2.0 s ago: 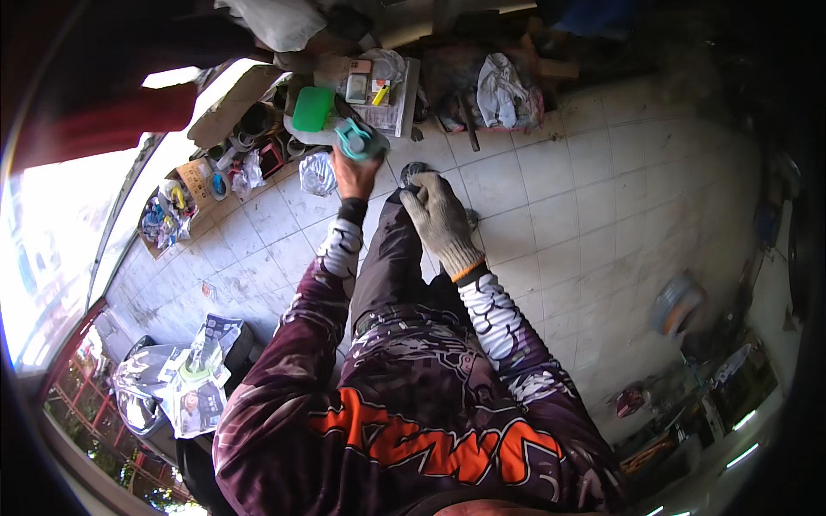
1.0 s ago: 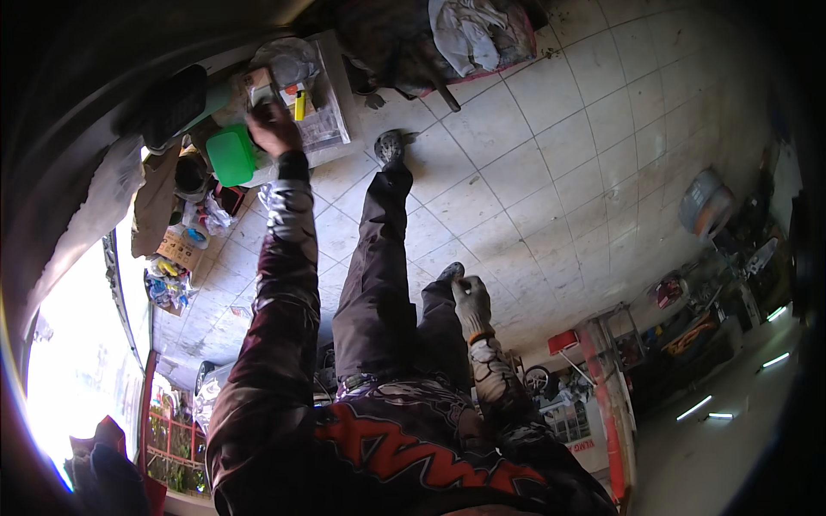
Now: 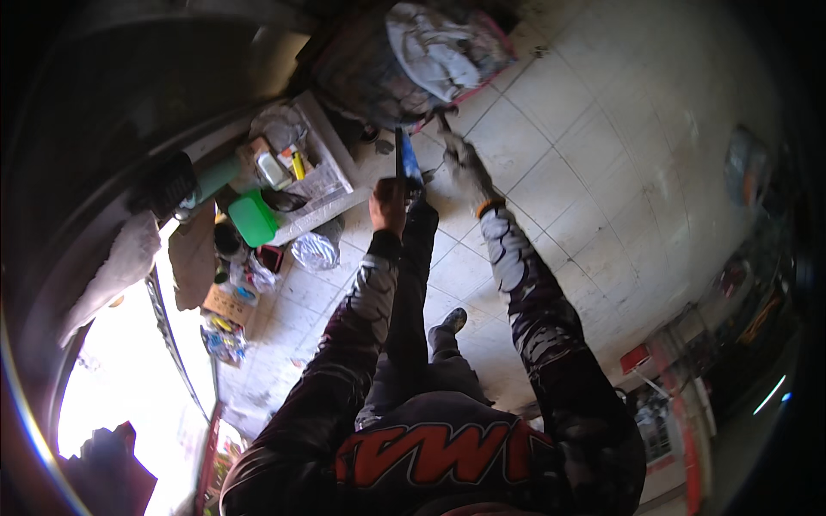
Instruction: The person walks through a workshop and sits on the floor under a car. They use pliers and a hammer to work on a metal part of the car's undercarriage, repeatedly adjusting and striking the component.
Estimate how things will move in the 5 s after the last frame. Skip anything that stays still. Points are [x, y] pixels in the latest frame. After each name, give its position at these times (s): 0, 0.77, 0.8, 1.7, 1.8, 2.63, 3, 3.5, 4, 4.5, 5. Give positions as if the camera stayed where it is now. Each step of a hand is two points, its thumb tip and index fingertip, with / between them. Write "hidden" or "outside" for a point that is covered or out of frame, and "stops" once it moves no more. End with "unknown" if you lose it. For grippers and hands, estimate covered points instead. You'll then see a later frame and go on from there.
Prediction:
claw hammer: [450, 137] [539, 406] [538, 404] [515, 398] [513, 397] [536, 394] [528, 388] [520, 405] [514, 425] stops
dark blue sheet-metal piece: [407, 160] [552, 435] [550, 432] [530, 411] [529, 410] [546, 405] [536, 396] [526, 416] [516, 437] [508, 442] [493, 443]
left hand: [408, 187]/[405, 182] [600, 475]/[604, 467] [602, 481]/[606, 474] [594, 414]/[595, 412] [588, 392]/[589, 390] [586, 388]/[586, 385] [580, 397]/[581, 394] [553, 408]/[554, 405] [522, 432]/[521, 429] [509, 439]/[507, 439] [506, 440]/[505, 439]
right hand: [440, 148]/[438, 131] [560, 435]/[554, 430] [559, 433]/[552, 429] [561, 408]/[557, 406] [544, 402]/[541, 400] [547, 407]/[544, 404] [534, 398]/[533, 395] [525, 418]/[523, 415] [518, 437]/[518, 435] [508, 443]/[508, 441] [494, 444]/[494, 442]

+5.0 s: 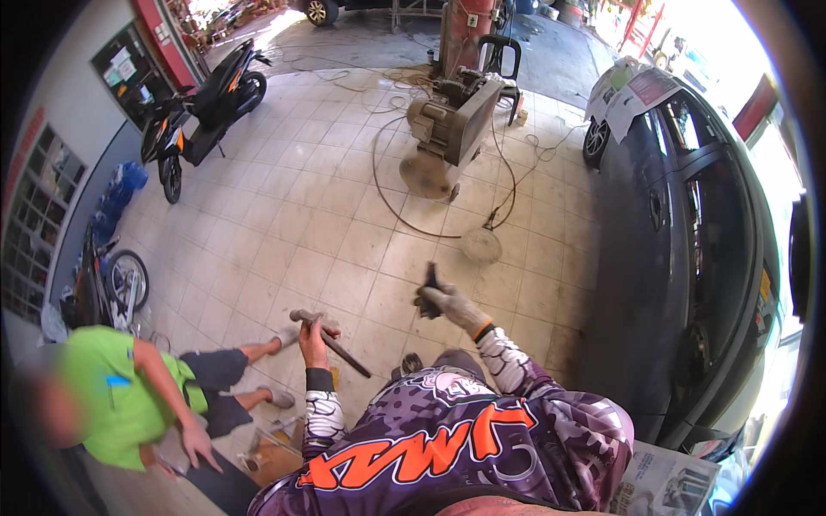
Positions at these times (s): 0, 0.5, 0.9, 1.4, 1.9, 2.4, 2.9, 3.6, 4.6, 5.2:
claw hammer: [330, 342] [284, 222] [260, 141] [250, 88] [255, 70] [261, 21] [268, 3] [285, 12] [260, 6] [253, 1]
dark blue sheet-metal piece: [429, 293] [390, 131] [331, 82] [310, 47] [299, 28] [288, 12] [267, 3] hidden hidden [252, 1]
left hand: [317, 320]/[322, 314] [290, 221]/[291, 223] [267, 183]/[268, 183] [253, 87]/[254, 90] [258, 69]/[259, 69] [263, 19]/[262, 21] outside outside outside [232, 13]/[232, 13]
right hand: [424, 291]/[418, 293] [386, 129]/[385, 134] [328, 83]/[331, 87] [342, 75]/[339, 78] [297, 28]/[298, 30] [287, 10]/[288, 13] [267, 2]/[266, 4] [281, 14]/[282, 15] [258, 6]/[259, 8] [252, 1]/[252, 1]

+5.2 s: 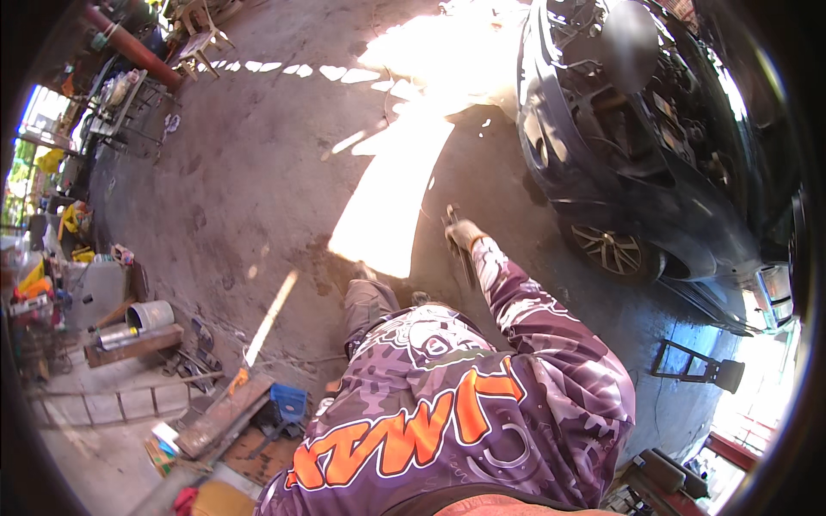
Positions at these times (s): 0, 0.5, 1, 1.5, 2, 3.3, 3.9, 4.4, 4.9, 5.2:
claw hammer: [460, 243] [402, 124] [378, 14] outside outside outside outside outside outside outside
left hand: [341, 363]/[343, 368] [247, 117]/[249, 121] [278, 26]/[278, 32] outside outside outside outside outside outside outside
right hand: [449, 233]/[450, 242] [395, 121]/[395, 125] [375, 10]/[372, 15] outside outside outside outside outside outside outside

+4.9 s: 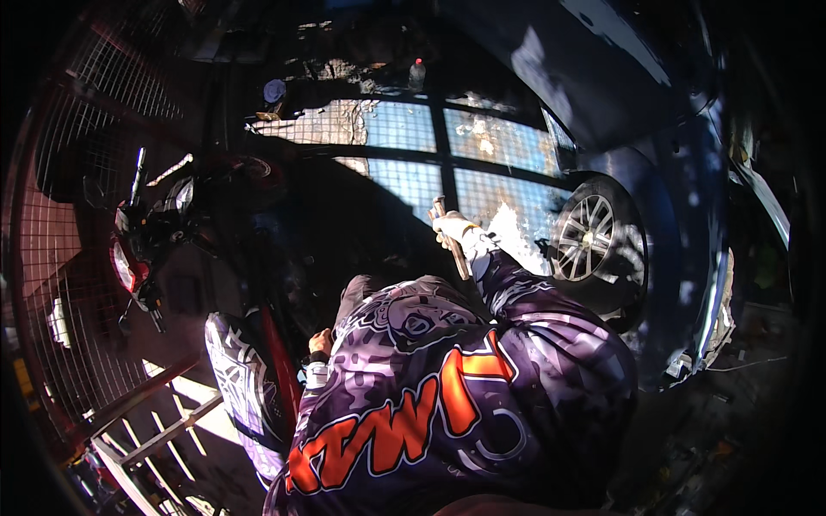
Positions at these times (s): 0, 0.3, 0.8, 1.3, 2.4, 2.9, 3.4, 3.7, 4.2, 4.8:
claw hammer: [452, 237] [442, 222] [385, 83] [361, 29] [358, 23] [367, 11] outside outside outside outside
dark blue sheet-metal piece: hidden hidden hidden hidden [358, 20] [364, 9] hidden hidden hidden outside
left hand: [332, 329]/[332, 325] [259, 220]/[262, 226] [248, 124]/[248, 134] [249, 53]/[249, 52] outside outside outside outside outside outside
right hand: [435, 224]/[434, 228] [427, 227]/[433, 229] [379, 84]/[374, 91] [355, 30]/[352, 33] [364, 19]/[360, 22] [372, 7]/[370, 11] outside outside outside outside

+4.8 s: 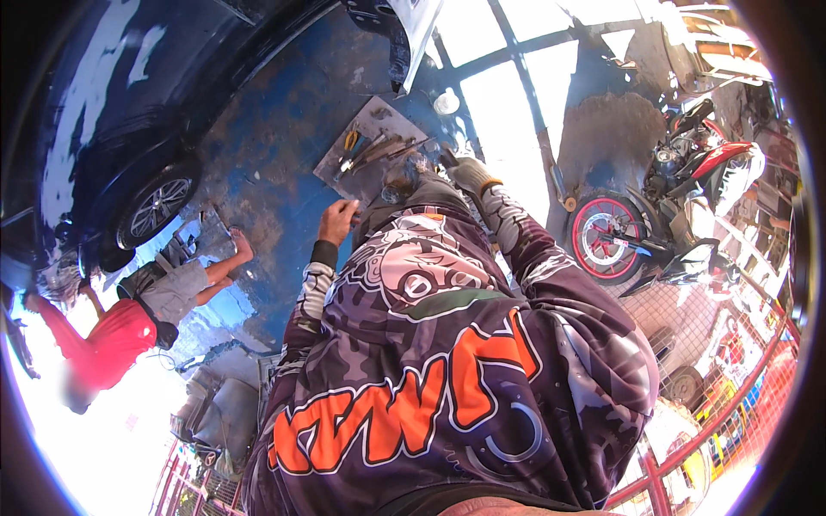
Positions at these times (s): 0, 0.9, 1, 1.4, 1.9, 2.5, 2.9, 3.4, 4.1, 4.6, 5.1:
claw hammer: [458, 174] [358, 178] [349, 196] [346, 207] [366, 218] [370, 216] [352, 218] [378, 203] [347, 120] [350, 115] [369, 130]
dark blue sheet-metal piece: [447, 160] [348, 169] [354, 176] [363, 219] [439, 205] [418, 228] [399, 232] [416, 243] [453, 119] [410, 118] [399, 124]
left hand: [356, 202]/[358, 207] [350, 201]/[360, 208] [343, 207]/[357, 217] [337, 221]/[352, 233] [353, 237]/[348, 237] [368, 240]/[363, 240] [339, 239]/[335, 238] [370, 219]/[365, 220] [350, 130]/[343, 129] [351, 129]/[344, 126] [360, 141]/[356, 133]
right hand: [451, 172]/[454, 171] [342, 159]/[339, 176] [346, 171]/[343, 186] [359, 215]/[359, 205] [461, 202]/[451, 201] [420, 235]/[418, 233] [401, 237]/[397, 247] [418, 248]/[413, 252] [447, 121]/[445, 121] [410, 123]/[411, 130] [403, 127]/[401, 137]

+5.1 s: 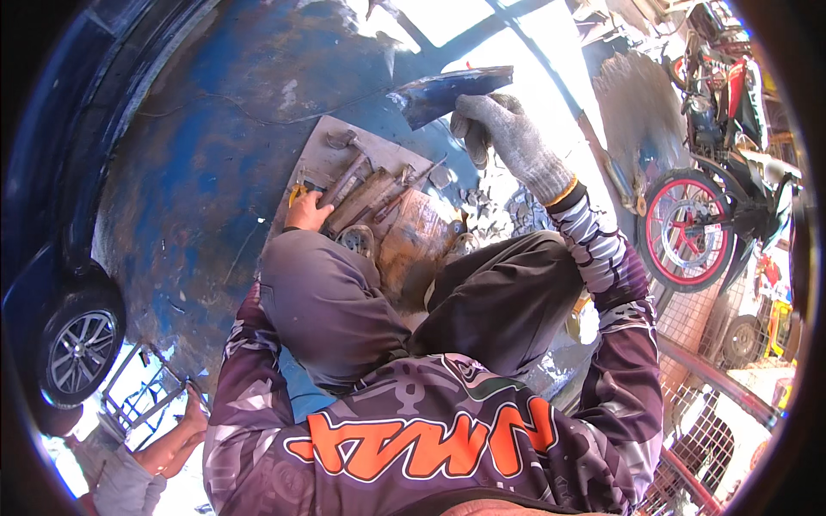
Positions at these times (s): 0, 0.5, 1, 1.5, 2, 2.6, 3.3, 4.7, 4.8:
dark blue sheet-metal piece: [448, 93] [384, 33] outside hidden hidden outside [530, 123] [538, 149] [533, 151]
yellow-handled pliers: [297, 193] [297, 193] [297, 193] [297, 193] [297, 193] [297, 193] [297, 193] [301, 180] [298, 170]
left hand: [333, 201]/[319, 188] [333, 32]/[323, 20] outside outside unknown
right hand: [466, 99]/[462, 133] [387, 54]/[404, 87] [359, 36]/[348, 65] [422, 30]/[423, 36] [436, 55]/[436, 61] [412, 275]/[410, 255] [524, 110]/[506, 79] [532, 153]/[518, 148] [527, 153]/[512, 146]

